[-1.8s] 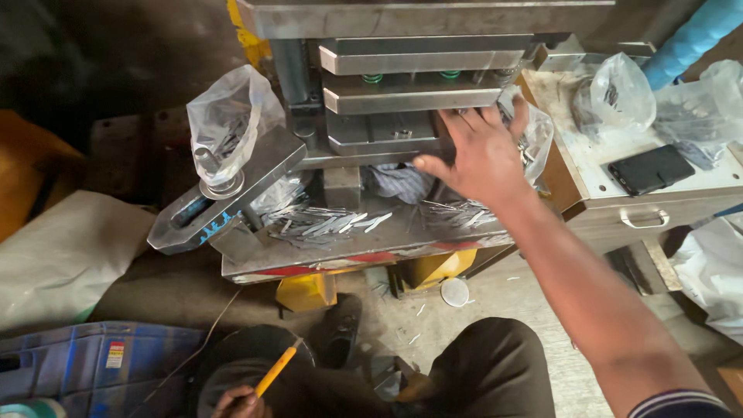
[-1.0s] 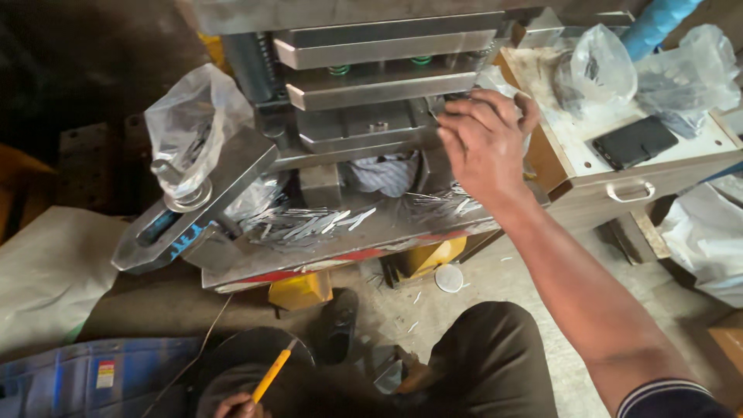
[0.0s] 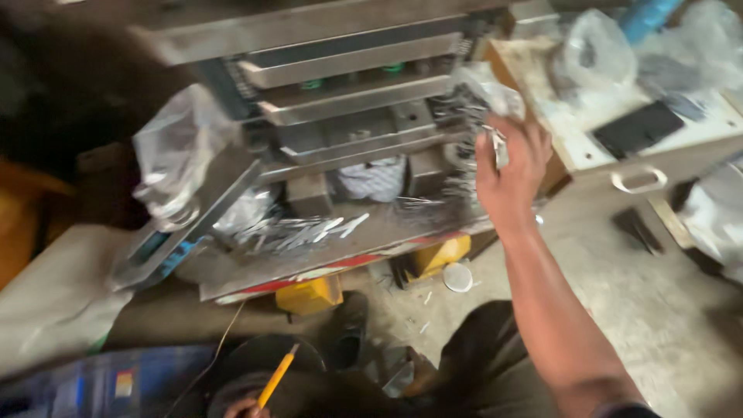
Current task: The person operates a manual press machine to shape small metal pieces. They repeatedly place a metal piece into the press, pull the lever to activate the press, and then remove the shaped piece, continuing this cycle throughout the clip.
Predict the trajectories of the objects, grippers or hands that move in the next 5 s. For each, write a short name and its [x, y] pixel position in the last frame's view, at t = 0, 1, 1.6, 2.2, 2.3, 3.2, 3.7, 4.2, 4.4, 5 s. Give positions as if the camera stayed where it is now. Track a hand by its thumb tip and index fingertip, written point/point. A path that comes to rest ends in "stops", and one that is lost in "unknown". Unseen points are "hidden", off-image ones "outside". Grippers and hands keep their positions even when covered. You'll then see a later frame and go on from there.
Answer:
left hand: [253, 393]/[253, 373] [255, 398]/[252, 379] [258, 400]/[251, 384] [264, 397]/[257, 385] [263, 399]/[256, 389] [257, 410]/[251, 401] stops
right hand: [473, 139]/[480, 120] [416, 122]/[419, 114] [385, 149]/[402, 90] [387, 128]/[406, 78] [383, 124]/[406, 70] [394, 132]/[411, 92] [393, 241]/[403, 210] [374, 263]/[387, 219] [382, 250]/[388, 212] [414, 231]/[394, 219]

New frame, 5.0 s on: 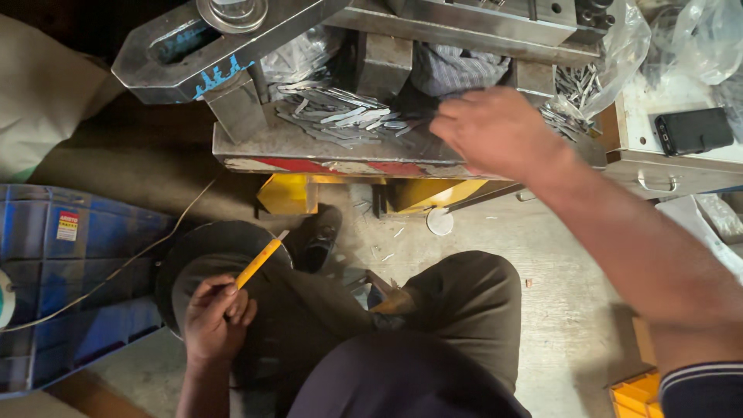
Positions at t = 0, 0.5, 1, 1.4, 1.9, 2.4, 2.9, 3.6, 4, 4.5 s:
left hand: [230, 290]/[229, 280] [229, 289]/[228, 280] [234, 280]/[232, 265] [239, 280]/[235, 265] [242, 281]/[236, 268] stops
right hand: [468, 156]/[453, 135] [461, 140]/[459, 131] [528, 58]/[532, 42] [481, 25]/outside [477, 6]/outside [474, 31]/outside [481, 36]/outside [486, 27]/outside [478, 36]/outside [488, 25]/outside

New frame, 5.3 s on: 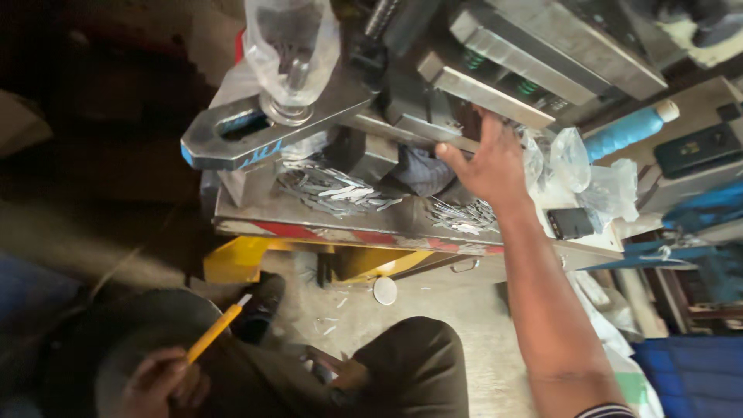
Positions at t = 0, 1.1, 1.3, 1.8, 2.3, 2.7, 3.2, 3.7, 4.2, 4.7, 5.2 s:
yellow utility knife: [215, 332] [213, 332] [217, 329] [227, 316] [232, 326] [331, 224] [428, 118] [416, 112] [429, 110] [422, 102] [420, 102]
left hand: [180, 355]/[183, 332] [183, 345]/[188, 327] [187, 346]/[191, 328] [202, 332]/[206, 320] [203, 340]/[208, 326] [298, 250]/[299, 246] [416, 126]/[415, 123] [399, 123]/[397, 117] [419, 107]/[420, 103] [415, 97]/[413, 97] [415, 98]/[411, 96]
right hand: [440, 149]/[480, 100] [333, 394]/[325, 364] [335, 382]/[331, 356] [337, 370]/[336, 349] [335, 362]/[333, 344] [352, 322]/[346, 314] [353, 331]/[348, 321] stops

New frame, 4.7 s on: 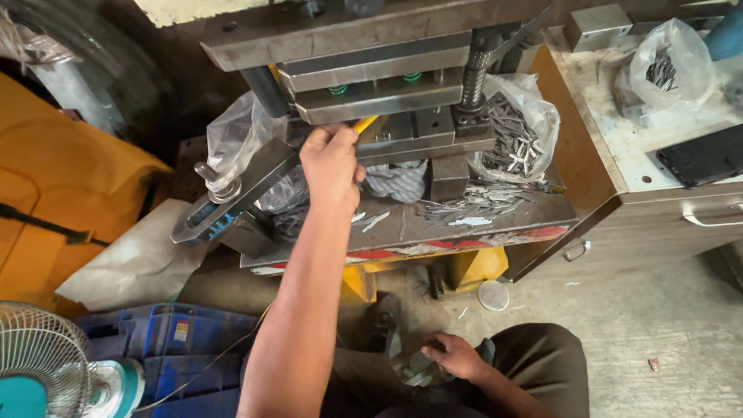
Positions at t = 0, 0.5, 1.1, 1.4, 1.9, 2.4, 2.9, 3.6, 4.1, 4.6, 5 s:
yellow utility knife: [363, 124] [362, 124] [382, 127] [369, 164] [360, 181] [300, 348] stops
small metal strip: [386, 135] [386, 135] [386, 135] [386, 135] [386, 135] [386, 135] [446, 132] [537, 128] hidden hidden hidden
left hand: [353, 124]/[353, 124] [353, 125]/[352, 124] [366, 135]/[364, 130] [351, 187]/[347, 182] [342, 221]/[340, 217] [285, 359]/[283, 348] [282, 349]/[279, 338] [285, 347]/[283, 333] [283, 369]/[282, 355] stops
right hand: [406, 343]/[411, 331] [404, 344]/[410, 331] [408, 340]/[412, 329] [429, 301]/[430, 281] [411, 186]/[411, 158] [431, 168]/[437, 140] [414, 158]/[423, 110] [548, 144]/[559, 133] [416, 187]/[417, 171] [401, 182]/[402, 173] [404, 180]/[402, 171]

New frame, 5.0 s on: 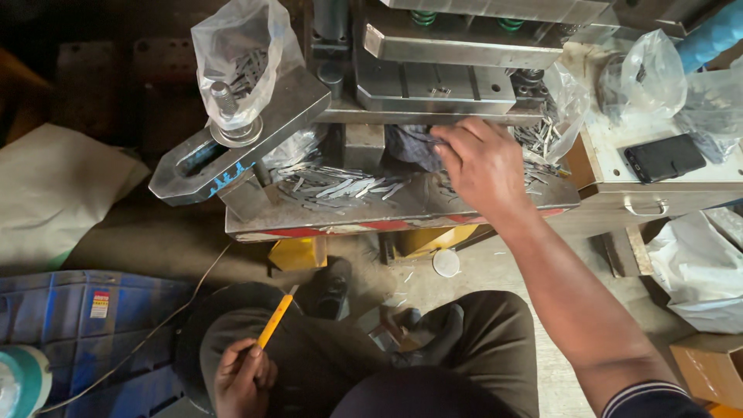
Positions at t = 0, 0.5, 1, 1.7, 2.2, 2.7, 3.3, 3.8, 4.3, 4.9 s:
left hand: [257, 345]/[253, 331] [257, 341]/[254, 325] [258, 338]/[256, 323] [257, 342]/[252, 324] [258, 344]/[254, 325] [262, 346]/[257, 331] [263, 347]/[263, 339] [253, 356]/[251, 346] [251, 354]/[249, 344] [251, 350]/[250, 339]
right hand: [437, 147]/[438, 136] [454, 144]/[445, 125] [519, 88]/[526, 86] [514, 119]/[528, 87] [463, 123]/[492, 55] [458, 100]/[487, 47] [457, 78]/[485, 31] [460, 88]/[488, 59] [456, 215]/[468, 194] [425, 221]/[427, 211]

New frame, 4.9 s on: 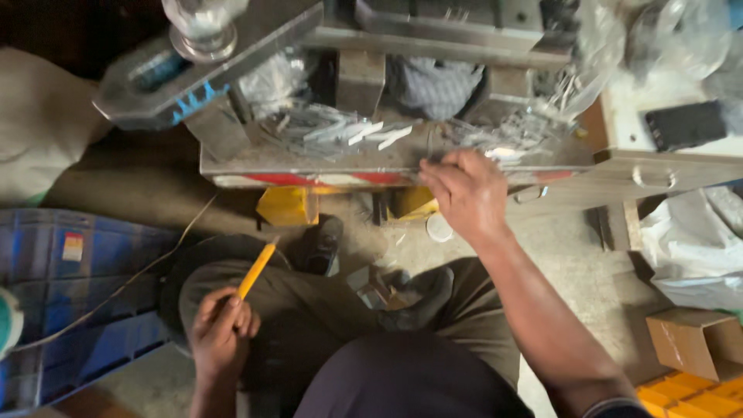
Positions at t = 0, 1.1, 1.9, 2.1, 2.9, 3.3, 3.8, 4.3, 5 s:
yellow utility knife: [255, 271] [265, 270] [269, 271] [269, 270] [268, 273] [266, 272] [263, 271] [279, 236] outside
left hand: [234, 301]/[234, 290] [249, 294]/[244, 279] [253, 298]/[252, 286] [252, 297]/[251, 285] [249, 299]/[247, 287] [247, 300]/[246, 286] [245, 294]/[243, 282] [255, 268]/[256, 256] [333, 12]/[336, 8]
right hand: [424, 177]/[427, 165] [449, 34]/outside [457, 20]/outside [461, 25]/outside [449, 48]/outside [472, 50]/outside [459, 44]/outside [438, 84]/outside [385, 56]/outside

